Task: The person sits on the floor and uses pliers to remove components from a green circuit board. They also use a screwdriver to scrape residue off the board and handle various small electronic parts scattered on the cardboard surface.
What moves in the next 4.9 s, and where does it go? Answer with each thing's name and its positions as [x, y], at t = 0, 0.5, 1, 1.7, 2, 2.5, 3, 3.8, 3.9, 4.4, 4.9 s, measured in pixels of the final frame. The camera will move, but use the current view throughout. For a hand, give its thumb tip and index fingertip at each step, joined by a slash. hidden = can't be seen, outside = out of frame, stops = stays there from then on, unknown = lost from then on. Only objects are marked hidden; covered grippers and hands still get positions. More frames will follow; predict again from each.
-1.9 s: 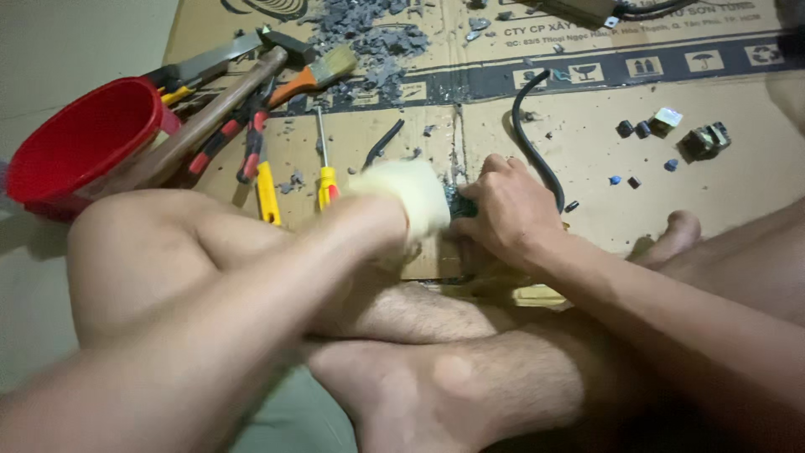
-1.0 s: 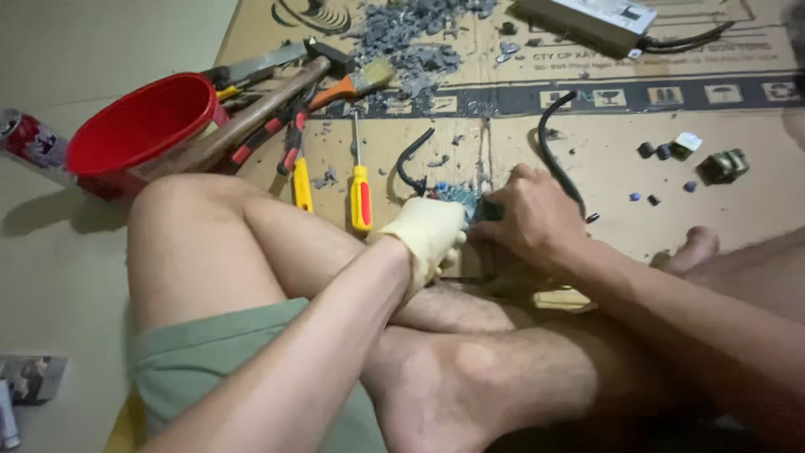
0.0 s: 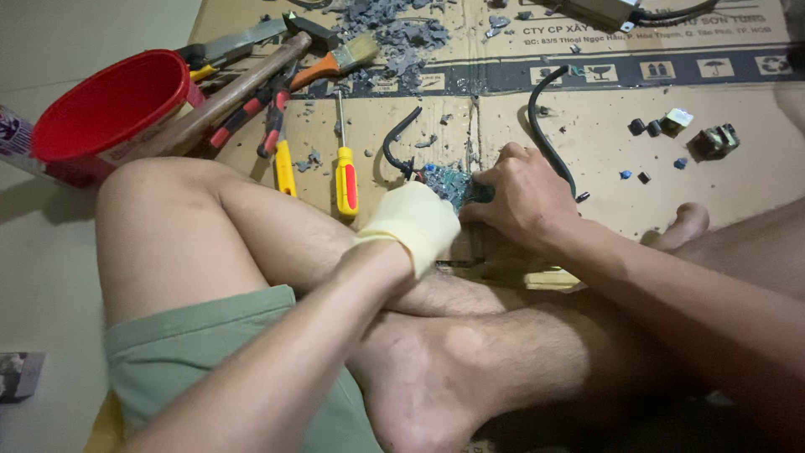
thin metal-tipped hand tool: hidden hidden hidden hidden hidden hidden hidden [427, 183] [428, 183] [453, 192] hidden
left hand: [440, 225]/[433, 222] [438, 214]/[430, 226] [447, 228]/[438, 235] [430, 226]/[432, 231] [423, 224]/[430, 232] [425, 223]/[432, 234] [418, 227]/[417, 233] [400, 211]/[397, 216] [402, 216]/[399, 221] [427, 227]/[426, 231] [434, 230]/[434, 231]
right hand: [456, 212]/[473, 177] [466, 214]/[474, 183] [465, 224]/[475, 180] [461, 221]/[474, 180] [465, 217]/[474, 181] [463, 214]/[475, 179] [464, 215]/[476, 183] [461, 207]/[499, 186] [463, 206]/[506, 187] [483, 188]/[487, 175] [478, 212]/[482, 193]

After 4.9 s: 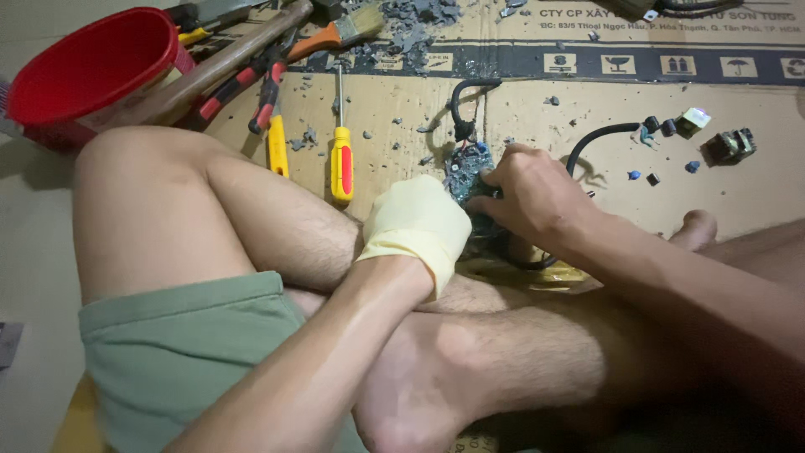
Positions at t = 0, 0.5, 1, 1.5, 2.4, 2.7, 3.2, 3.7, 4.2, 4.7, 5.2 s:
left hand: [432, 220]/[432, 221] [456, 208]/[456, 212] [454, 199]/[459, 200] [467, 190]/[472, 190] [445, 200]/[439, 194] [439, 183]/[443, 192] [446, 177]/[456, 174] [442, 174]/[450, 179] [432, 173]/[442, 165] [425, 173]/[438, 168] [433, 169]/[444, 162]

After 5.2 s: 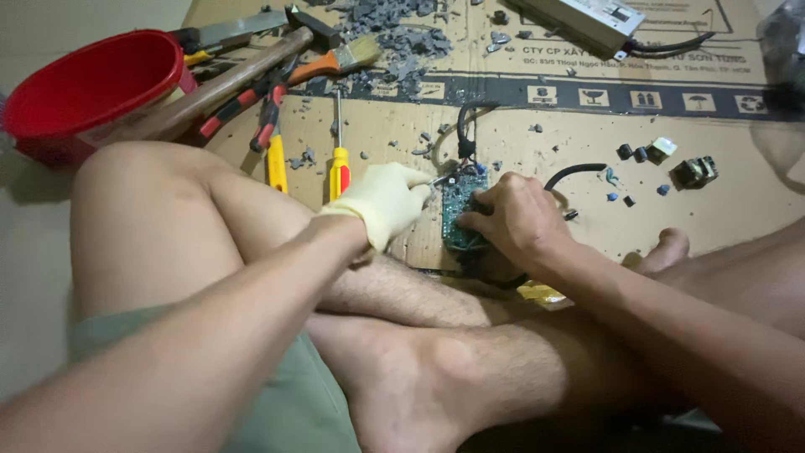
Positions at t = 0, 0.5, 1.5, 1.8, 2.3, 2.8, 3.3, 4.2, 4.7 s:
thin metal-tipped hand tool: [436, 181] [437, 181] [439, 198] [429, 195] [429, 194] [435, 203] [436, 203] hidden hidden
left hand: [426, 188]/[436, 183] [427, 186]/[438, 182] [435, 206]/[441, 206] [430, 206]/[431, 207] [427, 205]/[426, 211] [438, 206]/[436, 212] [439, 209]/[436, 212] [442, 225]/[442, 232] [452, 230]/[451, 235]

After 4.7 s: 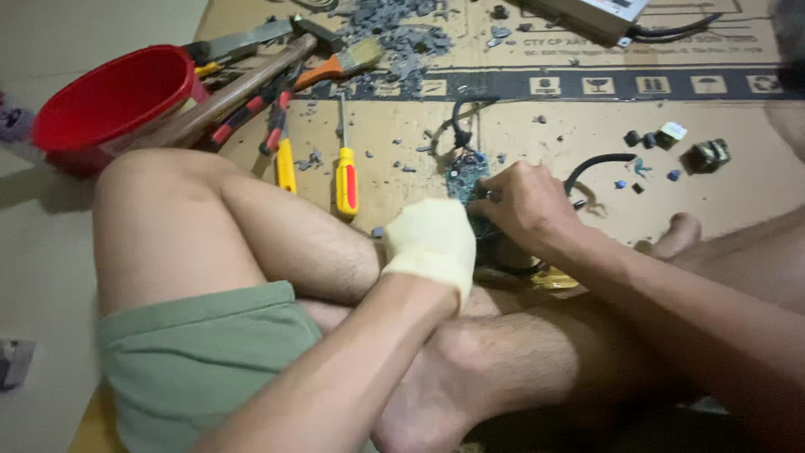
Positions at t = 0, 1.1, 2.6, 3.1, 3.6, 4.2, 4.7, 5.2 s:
left hand: [454, 225]/[454, 229] [444, 217]/[442, 218] [459, 223]/[459, 230] [464, 225]/[463, 231] [468, 226]/[466, 232] [461, 218]/[459, 224] [465, 223]/[463, 230] [472, 215]/[468, 221]
right hand: [471, 203]/[475, 189] [476, 204]/[479, 188] [476, 204]/[483, 187] [475, 205]/[479, 191] [475, 202]/[482, 187] [475, 201]/[484, 186] [478, 204]/[483, 185] [489, 203]/[484, 182]

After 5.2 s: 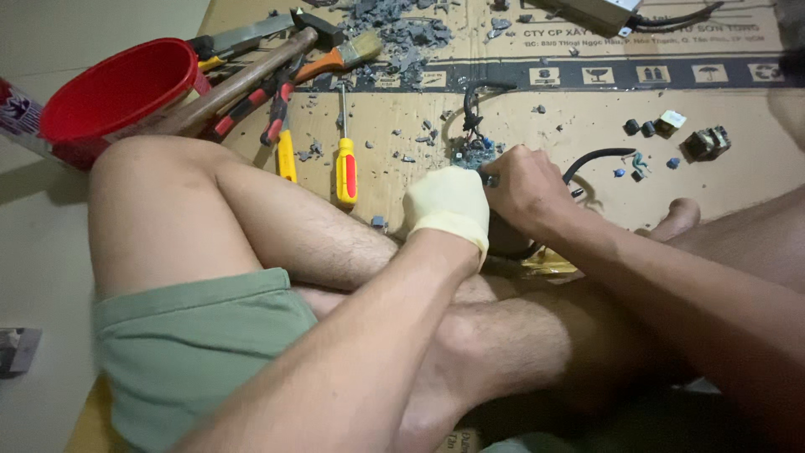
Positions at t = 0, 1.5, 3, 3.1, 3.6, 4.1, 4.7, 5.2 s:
green circuit board with black cables: [479, 170] [472, 167] [473, 176] [479, 167] [472, 179] [467, 185] [482, 165] [485, 187]
left hand: [470, 200]/[466, 207] [465, 194]/[461, 200] [451, 198]/[447, 203] [453, 188]/[449, 194] [443, 171]/[433, 181] [433, 176]/[438, 184] [460, 173]/[462, 186] [461, 163]/[466, 173]
right hand: [487, 188]/[482, 168] [484, 190]/[481, 172] [478, 184]/[485, 171] [480, 183]/[483, 171] [474, 192]/[480, 182] [462, 203]/[481, 165] [467, 208]/[476, 186] [475, 205]/[481, 191]

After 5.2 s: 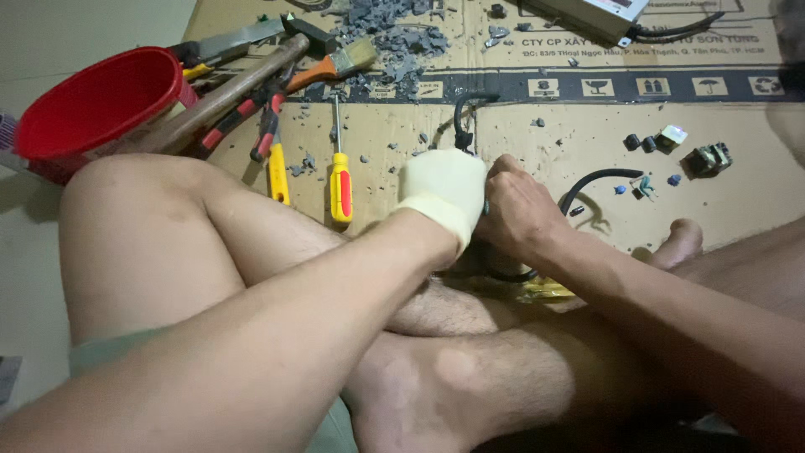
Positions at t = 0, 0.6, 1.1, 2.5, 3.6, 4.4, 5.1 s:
green circuit board with black cables: [485, 206] [487, 210] [465, 204] [465, 208] [479, 199] [482, 204] [473, 210]
left hand: [461, 182]/[466, 191] [466, 173]/[467, 184] [467, 181]/[474, 188] [466, 170]/[468, 176] [474, 170]/[479, 177] [466, 170]/[462, 183] [438, 194]/[450, 204]
right hand: [475, 225]/[481, 210] [472, 222]/[484, 212] [454, 222]/[478, 210] [451, 221]/[472, 204] [464, 226]/[475, 204] [468, 219]/[478, 208] [477, 163]/[475, 155]

